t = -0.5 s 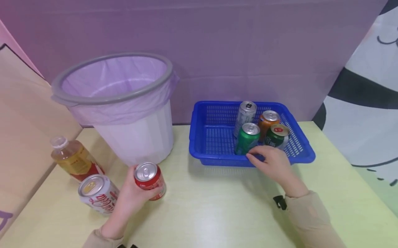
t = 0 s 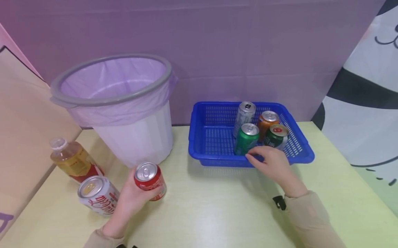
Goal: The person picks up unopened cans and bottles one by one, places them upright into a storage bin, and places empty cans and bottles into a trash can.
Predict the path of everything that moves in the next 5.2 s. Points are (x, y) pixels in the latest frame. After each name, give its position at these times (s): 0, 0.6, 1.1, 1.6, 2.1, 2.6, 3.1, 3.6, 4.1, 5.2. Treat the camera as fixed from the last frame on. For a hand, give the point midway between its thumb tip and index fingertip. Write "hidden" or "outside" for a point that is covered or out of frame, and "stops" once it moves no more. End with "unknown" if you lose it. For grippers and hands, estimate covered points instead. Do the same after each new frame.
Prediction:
red Coca-Cola can: (150, 181) (150, 181) (153, 177) (172, 157) (179, 114) (198, 95) (203, 101) (210, 108) (211, 112) (216, 123)
left hand: (155, 176) (156, 175) (160, 170) (177, 151) (187, 107) (202, 88) (206, 93) (213, 102) (215, 108) (219, 120)

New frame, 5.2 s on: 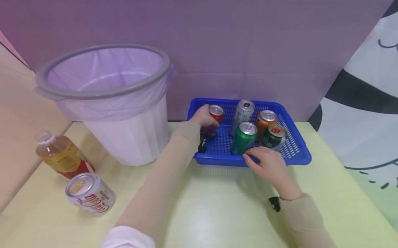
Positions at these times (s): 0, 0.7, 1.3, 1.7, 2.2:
left hand: (217, 118) (218, 118) (218, 117) (220, 109) unknown

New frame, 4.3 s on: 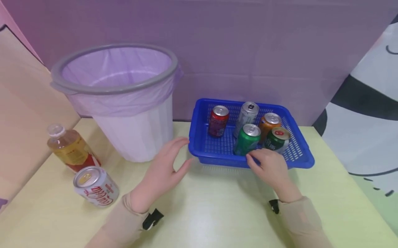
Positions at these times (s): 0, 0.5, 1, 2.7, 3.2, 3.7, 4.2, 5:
white Coca-Cola can: (96, 186) (96, 186) (96, 186) (98, 186) (99, 183) (100, 181) (102, 179) (108, 177)
left hand: (191, 150) (164, 154) (127, 154) (100, 182) unknown

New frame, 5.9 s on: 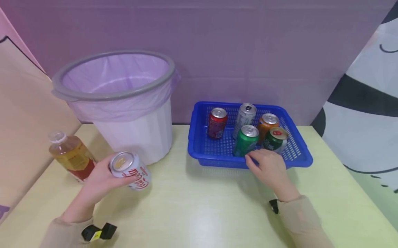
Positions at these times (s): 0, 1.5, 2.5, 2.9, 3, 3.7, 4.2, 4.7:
white Coca-Cola can: (131, 171) (183, 135) (207, 120) (209, 129) (210, 132) (214, 136) (218, 139) (219, 140)
left hand: (135, 166) (189, 132) (213, 114) (215, 124) (217, 127) (220, 132) (225, 135) (225, 137)

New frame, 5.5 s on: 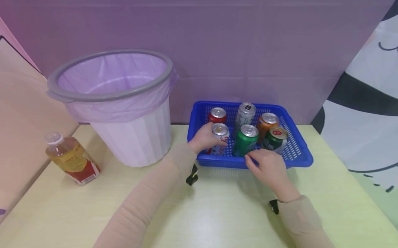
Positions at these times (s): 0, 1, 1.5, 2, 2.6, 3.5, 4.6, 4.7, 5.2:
left hand: (225, 136) (222, 129) (215, 128) (193, 148) (174, 166) (135, 175) (129, 174) stops
right hand: (248, 159) (248, 160) (249, 159) (248, 159) (235, 167) (218, 189) (159, 79) (152, 78) (142, 88)

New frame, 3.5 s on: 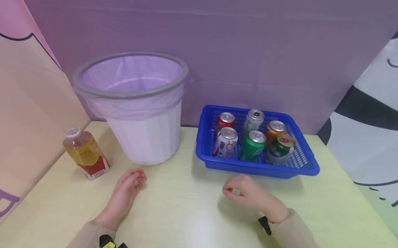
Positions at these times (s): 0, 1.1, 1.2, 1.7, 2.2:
right hand: (224, 191) (177, 82) (170, 80) (159, 89) unknown

